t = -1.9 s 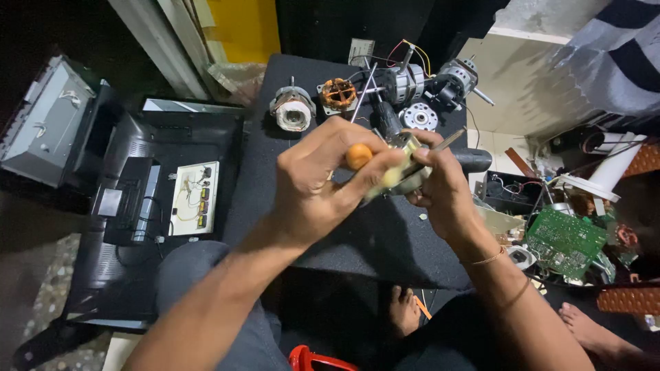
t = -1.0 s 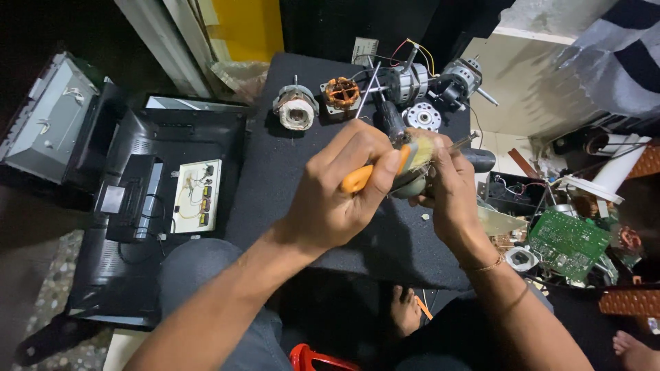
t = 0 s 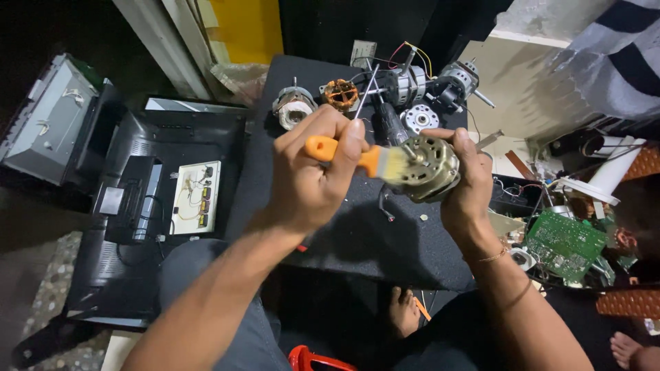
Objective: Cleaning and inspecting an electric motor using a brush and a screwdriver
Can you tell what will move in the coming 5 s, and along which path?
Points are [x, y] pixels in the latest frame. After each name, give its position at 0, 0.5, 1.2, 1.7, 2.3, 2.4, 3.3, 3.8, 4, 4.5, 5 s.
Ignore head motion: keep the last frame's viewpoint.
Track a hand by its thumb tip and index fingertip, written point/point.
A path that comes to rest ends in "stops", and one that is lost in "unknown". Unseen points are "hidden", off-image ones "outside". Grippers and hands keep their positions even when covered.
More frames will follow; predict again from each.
orange-handled paintbrush: [361, 158] [366, 145] [418, 189] [431, 192] [373, 176] [365, 166] [365, 155] [387, 160] [375, 161] [376, 167] [379, 163]
brass-toned electric motor: [428, 167] [431, 159] [428, 152] [423, 149] stops
left hand: [355, 127]/[352, 156] [373, 123]/[368, 145] [435, 203]/[431, 182] [449, 216]/[438, 194] [400, 162]/[370, 176] [394, 156]/[357, 178] [390, 150]/[377, 162] [410, 170]/[409, 165] [402, 162]/[394, 160] [404, 173]/[386, 172] [408, 164]/[398, 164]
right hand: [461, 132]/[425, 133] [456, 134]/[432, 149] [457, 136]/[429, 140] [450, 135]/[432, 142] [447, 136]/[420, 147] [445, 132]/[428, 152] [446, 130]/[419, 154] [454, 132]/[411, 148] [451, 136]/[414, 151] [451, 135]/[416, 149] [443, 139]/[409, 155]

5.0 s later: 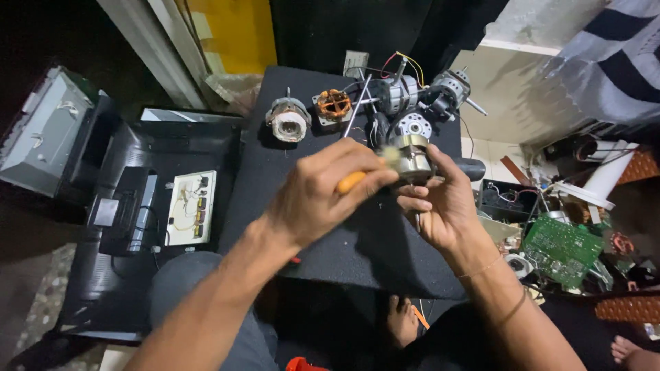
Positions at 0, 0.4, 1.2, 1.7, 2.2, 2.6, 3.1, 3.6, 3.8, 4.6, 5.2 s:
orange-handled paintbrush: [366, 173] [364, 173] [380, 173] [364, 162] [381, 176] [348, 168] [331, 168] [333, 200] [330, 200] [347, 169] [339, 160]
brass-toned electric motor: [411, 161] [410, 163] [409, 164] [400, 168] [406, 170] [405, 167] [395, 168] [390, 172] [385, 173] stops
left hand: [394, 174]/[385, 174] [388, 166]/[378, 174] [402, 182]/[404, 178] [377, 166]/[377, 162] [398, 185]/[397, 177] [374, 153]/[354, 167] [354, 146]/[331, 175] [363, 158]/[371, 171] [363, 155]/[362, 178] [367, 156]/[358, 170] [357, 142]/[333, 165]
right hand: [432, 147]/[399, 163] [430, 145]/[405, 162] [426, 152]/[400, 163] [423, 155]/[402, 169] [423, 159]/[402, 172] [422, 157]/[407, 166] [418, 157]/[383, 170] [420, 157]/[372, 172] [408, 159]/[367, 196] [379, 171]/[388, 183] [368, 190]/[398, 156]

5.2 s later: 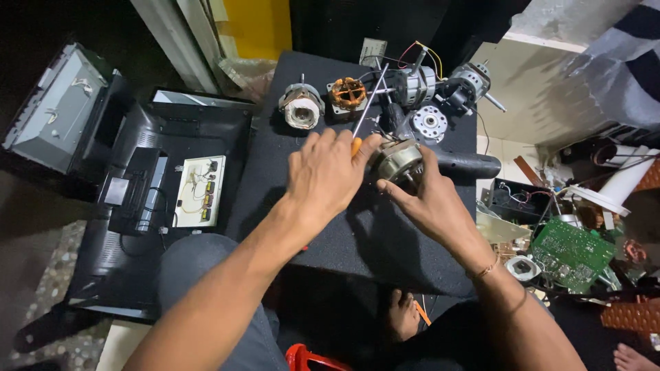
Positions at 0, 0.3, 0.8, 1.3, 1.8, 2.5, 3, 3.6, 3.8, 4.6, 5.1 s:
orange-handled paintbrush: [355, 150] [349, 151] [381, 162] [376, 167] [386, 175] [365, 160] [376, 171] [368, 164] [377, 171] stops
left hand: [375, 133]/[348, 155] [373, 127]/[353, 147] [401, 156]/[385, 165] [397, 158]/[373, 171] [405, 173]/[411, 164] [385, 158]/[393, 137] [395, 173]/[396, 173] [385, 165]/[385, 171] [383, 168]/[387, 173] [397, 173]/[389, 183] [387, 170]/[383, 178]
right hand: [382, 183]/[414, 150] [382, 179]/[420, 151] [394, 175]/[423, 150] [389, 172]/[422, 154] [389, 182]/[417, 153] [380, 187]/[412, 152] [386, 185]/[414, 154] [384, 188]/[414, 154] [385, 189]/[413, 154] [390, 191]/[413, 153] [383, 191]/[411, 154]

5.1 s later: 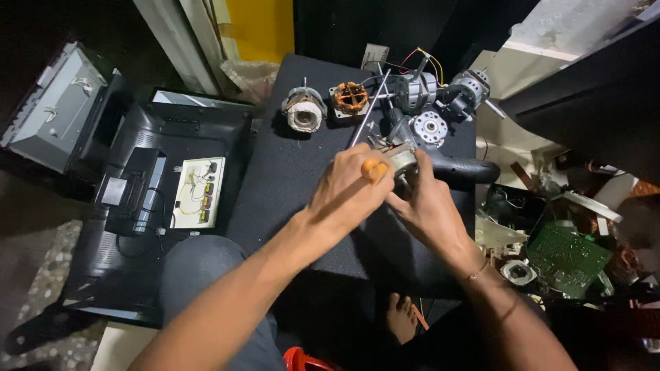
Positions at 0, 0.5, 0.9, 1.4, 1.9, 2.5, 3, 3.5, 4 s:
orange-handled paintbrush: [376, 170] [379, 169] [384, 172] [382, 172] [381, 166] [386, 178] [369, 156] [369, 152] [369, 146]
brass-toned electric motor: [400, 164] [402, 164] [398, 164] [400, 163] [402, 163] [400, 164] [399, 165] [382, 183] [379, 185]
left hand: [388, 171]/[383, 179] [388, 175]/[385, 187] [387, 170]/[382, 174] [391, 174]/[381, 185] [396, 173]/[386, 181] [391, 176]/[384, 177] [388, 164]/[388, 169] [389, 157]/[384, 150] [397, 155]/[380, 161]
right hand: [383, 193]/[411, 156] [384, 194]/[412, 156] [376, 198]/[402, 155] [384, 193]/[409, 155] [383, 194]/[411, 155] [382, 200]/[406, 153] [378, 196]/[408, 155] [369, 209]/[388, 160] [369, 214]/[388, 167]

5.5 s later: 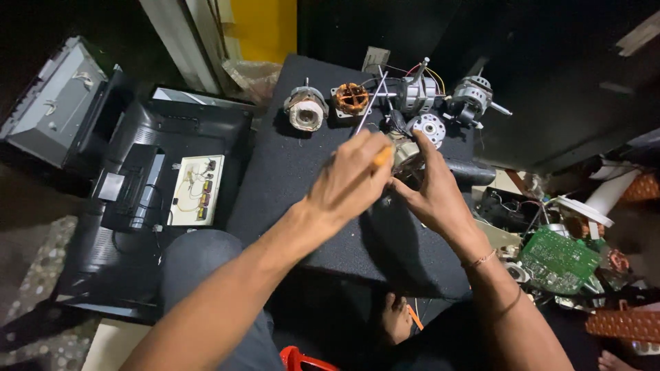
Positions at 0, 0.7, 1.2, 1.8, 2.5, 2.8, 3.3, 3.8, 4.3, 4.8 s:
orange-handled paintbrush: [382, 158] [384, 155] [379, 157] [378, 158] [376, 147] [382, 153] [354, 121] [372, 144] [363, 142] [374, 161]
brass-toned electric motor: [404, 154] [406, 153] [403, 155] [404, 155] [405, 153] [407, 154] [412, 155] [402, 175] [393, 182] [393, 185]
left hand: [389, 164]/[392, 155] [390, 161]/[390, 157] [380, 172]/[377, 178] [388, 164]/[385, 172] [395, 153]/[397, 154] [398, 157]/[397, 166] [375, 120]/[351, 152] [396, 140]/[402, 122] [383, 143]/[388, 131] [399, 169]/[403, 159]
right hand: [387, 180]/[413, 127] [386, 181]/[415, 130] [388, 179]/[416, 130] [388, 181]/[415, 129] [386, 183]/[415, 131] [385, 188]/[415, 133] [393, 177]/[425, 133] [423, 164]/[388, 180] [391, 208]/[384, 212] [387, 202]/[378, 211]

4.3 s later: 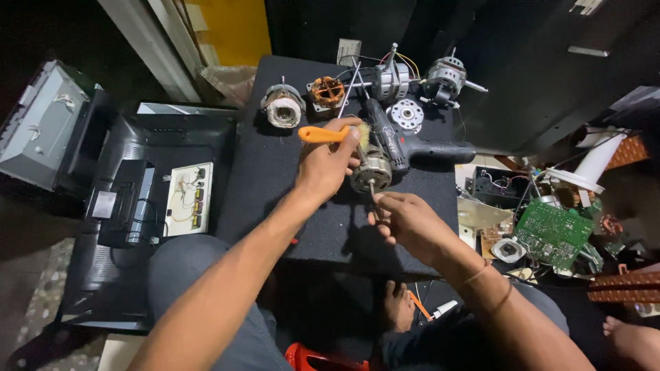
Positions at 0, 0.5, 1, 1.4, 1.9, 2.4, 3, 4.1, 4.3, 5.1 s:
orange-handled paintbrush: [336, 135] [345, 152] [361, 170] [360, 157] [361, 165] [348, 149] [346, 148] [340, 136] [317, 157] [336, 131]
brass-toned electric motor: [370, 171] [370, 174] [366, 164] [366, 163] [367, 164] [362, 166] [362, 165] [358, 171] [355, 166] [352, 173]
left hand: [355, 134]/[360, 122] [370, 157]/[374, 147] [362, 173]/[353, 179] [358, 169]/[352, 162] [361, 162]/[366, 153] [353, 154]/[342, 164] [355, 154]/[355, 172] [363, 152]/[363, 163] [329, 177]/[315, 183] [350, 139]/[342, 150]
right hand: [371, 196]/[366, 202] [367, 191]/[359, 201] [363, 191]/[363, 197] [361, 184]/[366, 197] [360, 188]/[362, 198] [359, 192]/[352, 205] [360, 192]/[352, 206] [359, 194]/[362, 204] [362, 190]/[373, 188] [359, 191]/[360, 190]

